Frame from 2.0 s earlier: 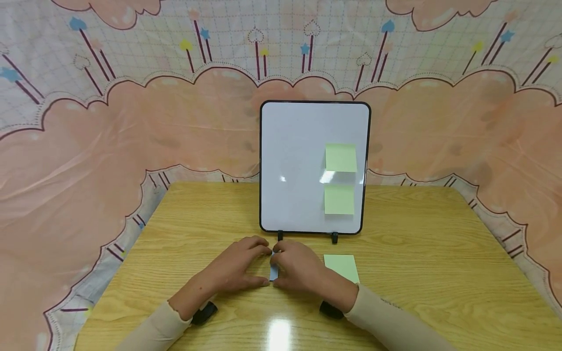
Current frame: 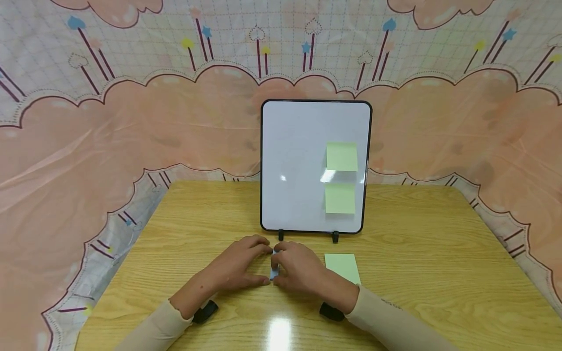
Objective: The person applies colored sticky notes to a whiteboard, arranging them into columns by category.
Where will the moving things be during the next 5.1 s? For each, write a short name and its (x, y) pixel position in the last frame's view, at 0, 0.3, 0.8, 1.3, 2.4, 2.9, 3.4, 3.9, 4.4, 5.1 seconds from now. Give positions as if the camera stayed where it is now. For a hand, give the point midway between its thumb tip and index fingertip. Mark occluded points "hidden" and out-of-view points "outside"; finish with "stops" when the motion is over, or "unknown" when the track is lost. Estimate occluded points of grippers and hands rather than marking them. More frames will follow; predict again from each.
narrow blue sticky note: (275, 269) (275, 267) (275, 263) (274, 258) (276, 254) (275, 248) (275, 245) (275, 243) (276, 233) (280, 228)
left hand: (266, 264) (266, 265) (266, 265) (263, 266) (270, 276) stops
right hand: (269, 278) (269, 273) (269, 268) (270, 259) (271, 253) (271, 247) (268, 242) (268, 241) (271, 235) (274, 228)

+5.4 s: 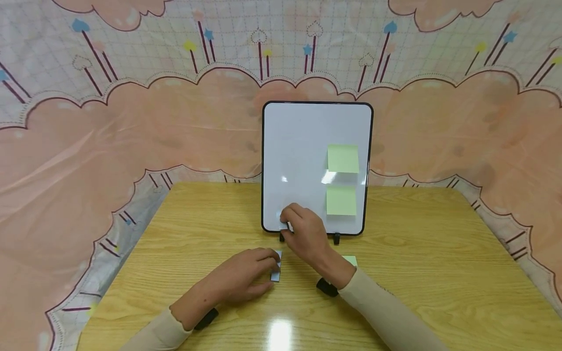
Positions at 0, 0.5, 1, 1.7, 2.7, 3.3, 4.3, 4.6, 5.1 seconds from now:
narrow blue sticky note: (284, 224) (285, 217) (285, 207) (286, 191) (289, 161) (292, 156) (294, 151) stops
right hand: (278, 223) (280, 217) (281, 207) (282, 192) (287, 165) (290, 160) (290, 152) stops

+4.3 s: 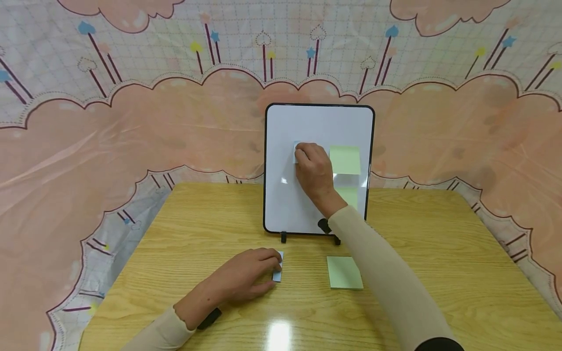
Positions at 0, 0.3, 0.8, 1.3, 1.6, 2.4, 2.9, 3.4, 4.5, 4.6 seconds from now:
left hand: (273, 277) (272, 277) (272, 276) (273, 277) (272, 277) (272, 278) (273, 276) (277, 256) (291, 194) (292, 190)
right hand: (293, 154) (293, 154) (293, 153) (292, 156) (292, 157) (288, 166) (290, 169) (290, 172) (289, 176) (289, 176)

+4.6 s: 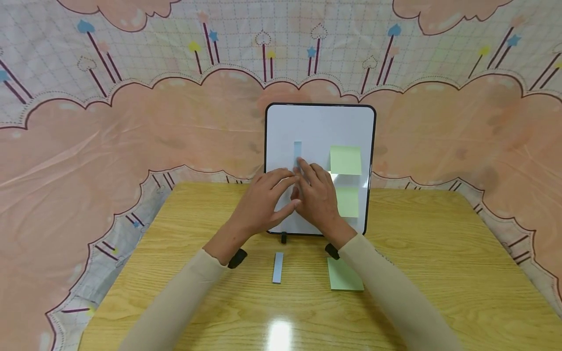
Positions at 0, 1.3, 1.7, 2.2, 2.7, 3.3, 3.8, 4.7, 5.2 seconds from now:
right hand: (289, 177) (289, 176) (289, 176) (290, 177) (289, 177) (290, 178) (292, 183) (293, 192) (294, 201)

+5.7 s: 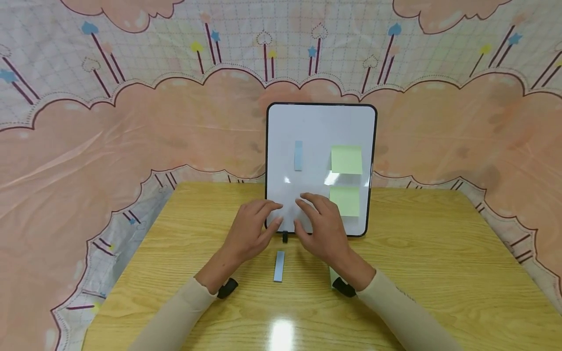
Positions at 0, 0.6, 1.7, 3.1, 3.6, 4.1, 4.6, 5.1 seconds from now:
narrow blue sticky note: (279, 265) (279, 265) (279, 265) (279, 265) (279, 265) (278, 267) (279, 261) (277, 252)
left hand: (277, 213) (273, 224) (269, 244) (270, 266) (270, 265) (270, 266) (269, 267) (266, 276)
right hand: (290, 210) (285, 223) (280, 240) (274, 273) (272, 273) (272, 273) (272, 265) (274, 254)

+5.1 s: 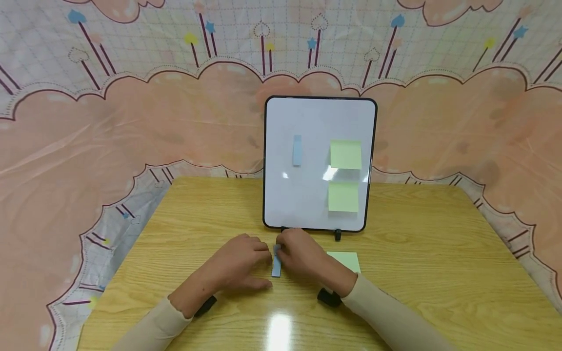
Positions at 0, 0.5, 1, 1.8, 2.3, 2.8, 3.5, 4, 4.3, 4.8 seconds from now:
narrow blue sticky note: (277, 252) (277, 245) (278, 245) (277, 242) (279, 240) (279, 231) (287, 216) (289, 206) (289, 201) (289, 194)
right hand: (273, 253) (272, 250) (271, 249) (273, 243) (274, 240) (274, 232) (280, 218) (285, 209) (286, 205) (286, 198)

